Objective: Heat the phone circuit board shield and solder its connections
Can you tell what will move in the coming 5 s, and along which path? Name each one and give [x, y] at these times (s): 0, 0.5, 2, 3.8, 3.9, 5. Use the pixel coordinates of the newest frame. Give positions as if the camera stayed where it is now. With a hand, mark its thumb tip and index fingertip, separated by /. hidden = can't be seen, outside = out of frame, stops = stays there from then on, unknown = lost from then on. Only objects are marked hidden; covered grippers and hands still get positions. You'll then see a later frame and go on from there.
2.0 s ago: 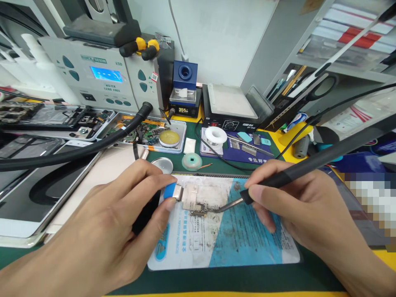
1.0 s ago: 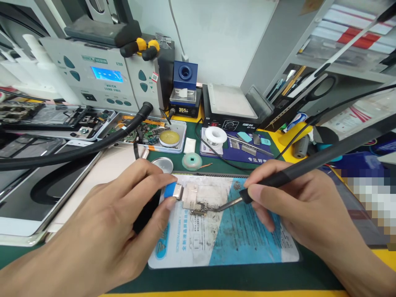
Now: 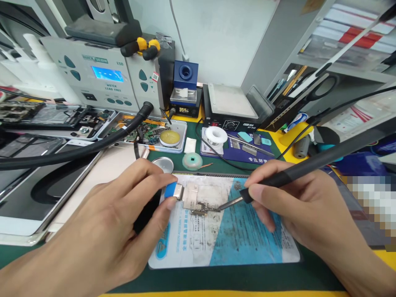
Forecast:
black-handled soldering iron: [280, 178] [281, 178] [281, 178] [293, 209] [293, 209] [295, 205]
left hand: [165, 202]/[179, 186] [167, 200]/[180, 185] [166, 201]/[180, 185] [167, 208]/[174, 192] [168, 206]/[174, 191] unknown
right hand: [241, 190]/[249, 190] [241, 191]/[251, 191] [239, 190]/[248, 191] [262, 206]/[255, 205] [263, 206]/[255, 206] [260, 204]/[256, 202]

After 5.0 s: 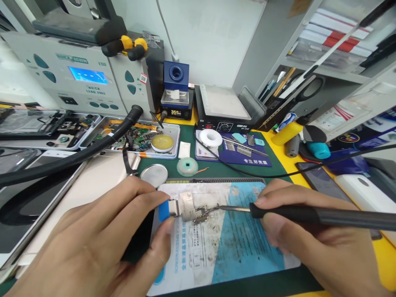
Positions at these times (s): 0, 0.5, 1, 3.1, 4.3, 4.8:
black-handled soldering iron: [297, 214] [292, 197] [293, 196] [265, 156] [258, 163] [258, 162]
phone circuit board with metal shield and blue tab: hidden hidden [187, 208] [189, 218] stops
right hand: [260, 212]/[257, 212] [259, 195]/[255, 197] [261, 193]/[255, 195] [246, 160]/[263, 186] [235, 185]/[238, 167] [233, 182]/[238, 166]

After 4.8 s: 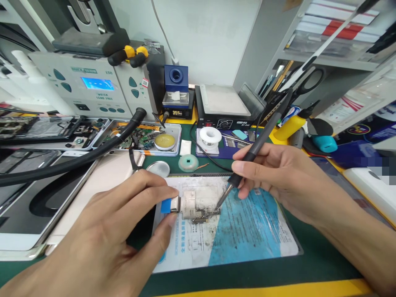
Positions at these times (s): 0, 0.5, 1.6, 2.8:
left hand: [176, 216]/[183, 198] [165, 214]/[179, 200] [161, 215]/[176, 201] [163, 215]/[177, 204]
right hand: [227, 173]/[234, 159] [228, 173]/[235, 161] [233, 161]/[240, 160] [233, 162]/[242, 162]

